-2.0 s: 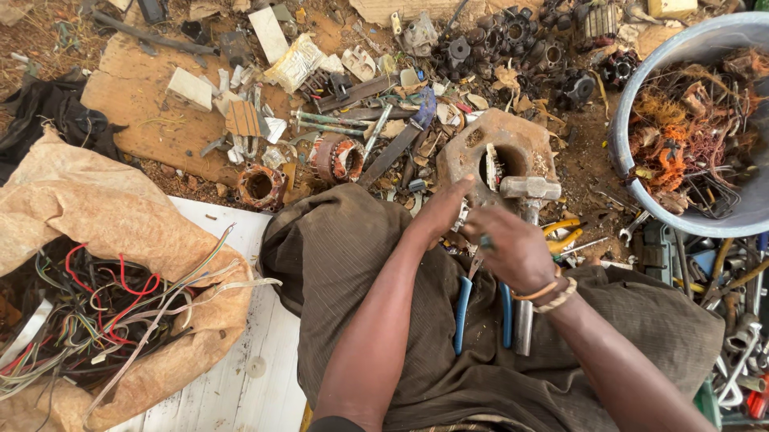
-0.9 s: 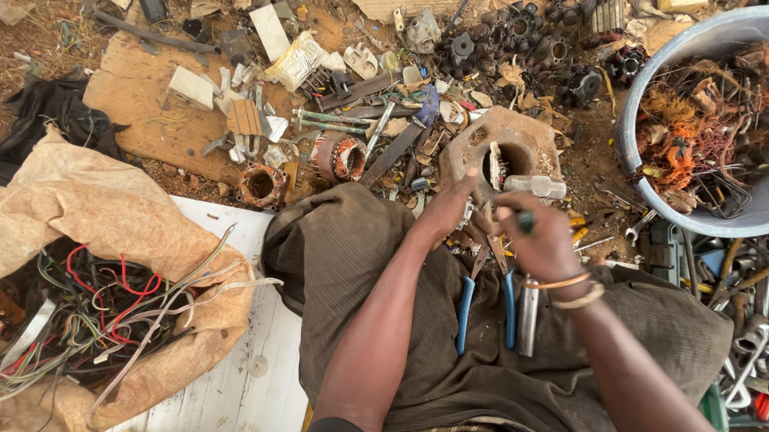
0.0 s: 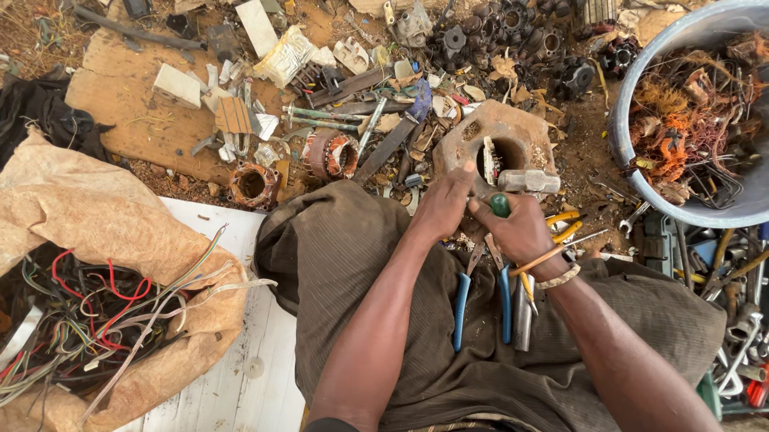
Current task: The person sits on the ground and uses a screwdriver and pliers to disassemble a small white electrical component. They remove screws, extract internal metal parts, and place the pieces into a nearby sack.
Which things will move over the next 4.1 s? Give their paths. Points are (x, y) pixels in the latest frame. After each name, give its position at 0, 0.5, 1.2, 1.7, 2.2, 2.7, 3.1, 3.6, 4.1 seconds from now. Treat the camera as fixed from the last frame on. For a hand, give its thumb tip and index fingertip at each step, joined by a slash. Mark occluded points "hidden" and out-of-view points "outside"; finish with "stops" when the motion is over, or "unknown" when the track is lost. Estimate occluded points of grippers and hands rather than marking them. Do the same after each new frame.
green and yellow screwdriver: (505, 216) (504, 216) (536, 232) (448, 254) (563, 288) (586, 289) (542, 279) (543, 273) (529, 263)
small white socket block: hidden hidden hidden hidden (436, 190) (430, 205) (428, 208) (432, 203) (430, 198)
left hand: (470, 166)/(468, 191) (469, 163)/(466, 173) (458, 154)/(456, 153) (442, 137)/(459, 154) (423, 145)/(461, 165) (417, 164)/(443, 193) (414, 165)/(440, 195) (428, 171)/(444, 195) (426, 167)/(440, 188)
right hand: (471, 207)/(488, 228) (472, 209)/(476, 203) (532, 196)/(518, 192) (400, 276)/(391, 258) (512, 272)/(514, 224) (584, 308)/(605, 289) (543, 291)/(566, 277) (549, 292)/(558, 270) (535, 291)/(538, 251)

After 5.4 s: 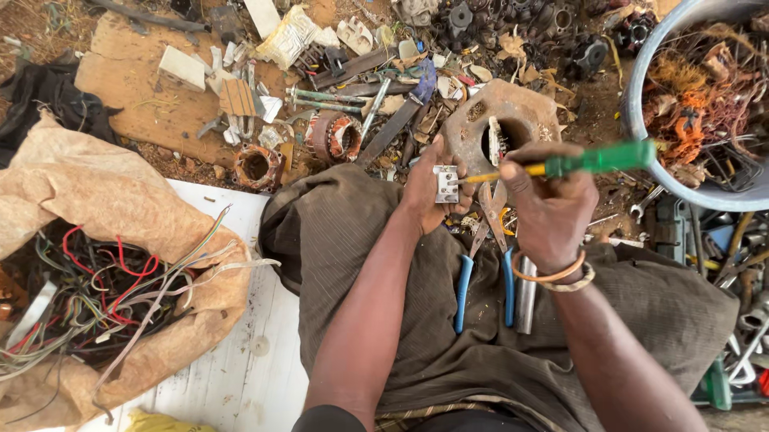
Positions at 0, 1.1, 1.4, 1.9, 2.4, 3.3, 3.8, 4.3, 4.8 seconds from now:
green and yellow screwdriver: (553, 167) (550, 154) (549, 149) (485, 180) (486, 175) (485, 177) (499, 172) (539, 168) (505, 164)
small white socket block: (446, 184) (453, 185) (454, 185) (461, 189) hidden hidden (464, 190) (459, 181) (430, 179)
left hand: (435, 136)/(456, 165) (442, 133)/(469, 167) (442, 133)/(469, 168) (454, 145)/(477, 165) (458, 146)/(464, 156) (458, 146)/(463, 159) (455, 143)/(473, 176) (461, 140)/(481, 161) (423, 126)/(443, 152)
right hand: (504, 162)/(528, 144) (492, 169)/(505, 142) (488, 170)/(501, 143) (471, 194)/(479, 190) (463, 194)/(463, 193) (466, 197)/(468, 198) (475, 191)/(473, 190) (505, 178)/(507, 178) (496, 198)/(497, 187)

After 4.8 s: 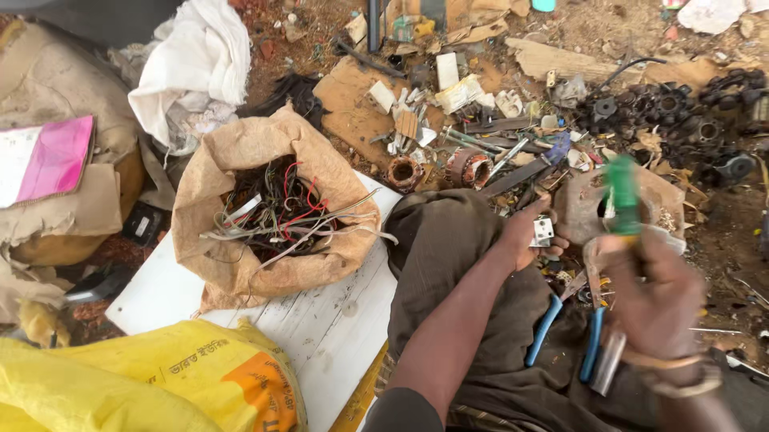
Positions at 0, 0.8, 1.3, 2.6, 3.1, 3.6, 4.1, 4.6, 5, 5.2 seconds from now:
green and yellow screwdriver: (625, 228) (699, 278) stops
small white socket block: (543, 232) (605, 282) (654, 323) (636, 323) (635, 322) (638, 313) (627, 299) (621, 296) (626, 293) (633, 293)
left hand: (551, 186)/(563, 212) (704, 313)/(666, 300) (579, 209)/(621, 249) (594, 272)/(594, 264) (614, 291)/(615, 281) (640, 322)/(634, 306) (593, 272)/(590, 281) (632, 316)/(627, 292) (626, 308)/(629, 292) (628, 308)/(635, 290)
right hand: (609, 253)/(612, 245) (648, 297)/(634, 275) (682, 304)/(640, 273) (706, 302)/(614, 274) (717, 306)/(615, 272) (694, 304)/(614, 277) (659, 300)/(625, 279) (632, 304)/(619, 281) (626, 303)/(627, 287) (624, 304)/(638, 294)

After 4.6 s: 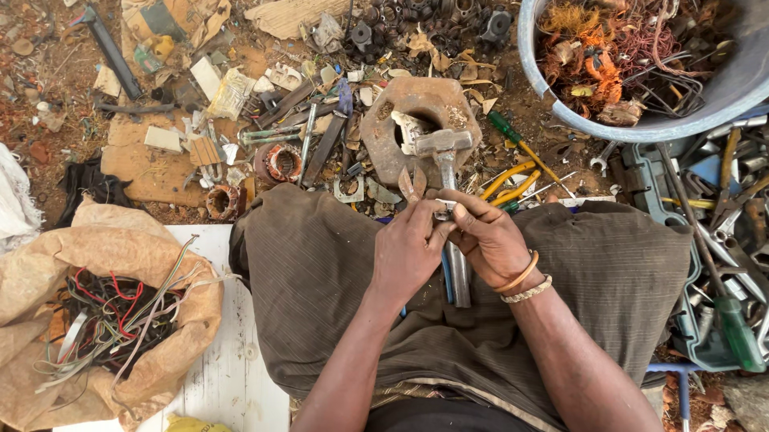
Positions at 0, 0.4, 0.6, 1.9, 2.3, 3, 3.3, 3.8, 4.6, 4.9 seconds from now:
small white socket block: (445, 208) (447, 202) (449, 201) (476, 194) (452, 171) hidden hidden hidden hidden hidden
white switch plate with red wire: (407, 131) (407, 131) (407, 131) (407, 131) (407, 131) (407, 131) (407, 131) (407, 131) (358, 141) (365, 135)
steel hammer: (448, 186) (448, 186) (448, 186) (448, 186) (448, 186) (448, 186) (448, 186) (448, 186) (488, 209) (494, 223)
left hand: (454, 223)/(440, 205) (447, 219)/(440, 204) (448, 218)/(443, 200) (421, 151)/(413, 118) (371, 244)/(354, 226) (383, 232)/(386, 221) (290, 133)/(292, 130) (394, 147)/(385, 148) (351, 158)/(353, 158) (354, 148)/(360, 150)
right hand: (460, 208)/(445, 191) (455, 210)/(455, 192) (451, 213)/(460, 196) (499, 186)/(481, 173) (479, 150)/(456, 145) (524, 163)/(510, 155) (552, 173)/(538, 170) (528, 175)/(517, 170) (500, 211)/(503, 202) (498, 218)/(512, 198)

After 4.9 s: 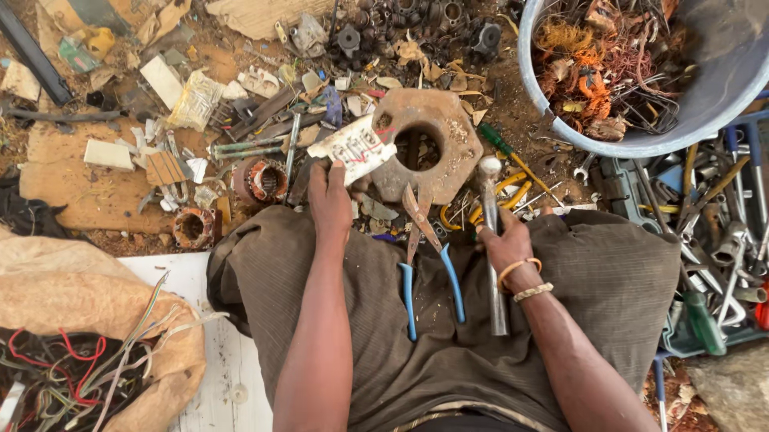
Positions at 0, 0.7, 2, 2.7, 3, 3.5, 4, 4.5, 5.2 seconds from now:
green and yellow screwdriver: (513, 156) (513, 156) (513, 156) (513, 156) (513, 156) (513, 156) (513, 156) (505, 162) (499, 131)
white switch plate with red wire: (353, 150) (259, 121) (393, 159) (399, 166) (397, 165) (397, 165) (397, 165) (400, 164) (413, 168)
steel hammer: (493, 238) (465, 240) stops
blue-handled pliers: (425, 252) (365, 187) (332, 160) stops
left hand: (338, 162)/(344, 163) (270, 159)/(279, 153) (390, 175)/(369, 143) (393, 188)/(397, 170) (422, 212)/(418, 199) (318, 161)/(323, 159) (320, 164)/(323, 161) (382, 178)/(379, 163) (409, 180)/(404, 175)
right hand: (482, 226)/(494, 206) (371, 168)/(380, 147) (434, 209)/(427, 200) (446, 217)/(441, 208) (418, 215)/(422, 204) (506, 225)/(503, 215) (492, 237)/(481, 219) (512, 177)/(522, 169) (537, 143)/(548, 131)

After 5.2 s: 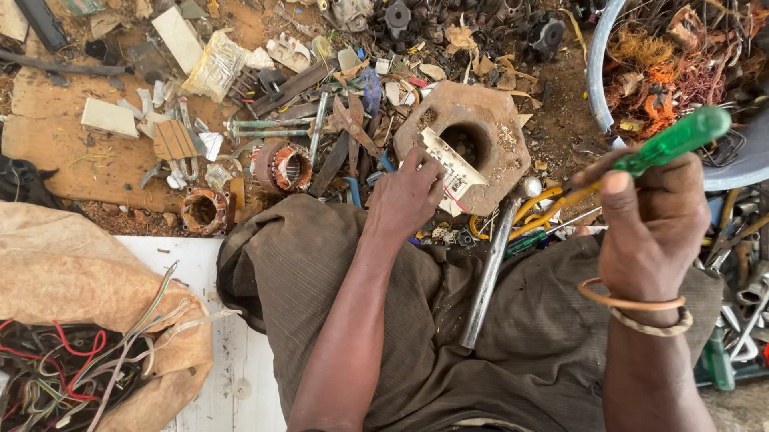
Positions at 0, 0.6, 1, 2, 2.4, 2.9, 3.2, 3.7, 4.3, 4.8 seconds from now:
green and yellow screwdriver: (619, 172) (533, 176) (502, 168) (477, 168) (477, 164) (483, 174) stops
left hand: (441, 181)/(437, 174) (438, 181)/(441, 170) (440, 184)/(456, 174) stops
right hand: (617, 173)/(630, 160) (529, 169)/(614, 136) (509, 164)/(569, 130) (493, 162)/(535, 154) (498, 160)/(522, 141) (513, 174)/(532, 154) (516, 176)/(530, 144) (526, 183)/(518, 150) (516, 184)/(540, 154) (529, 169)/(512, 151)

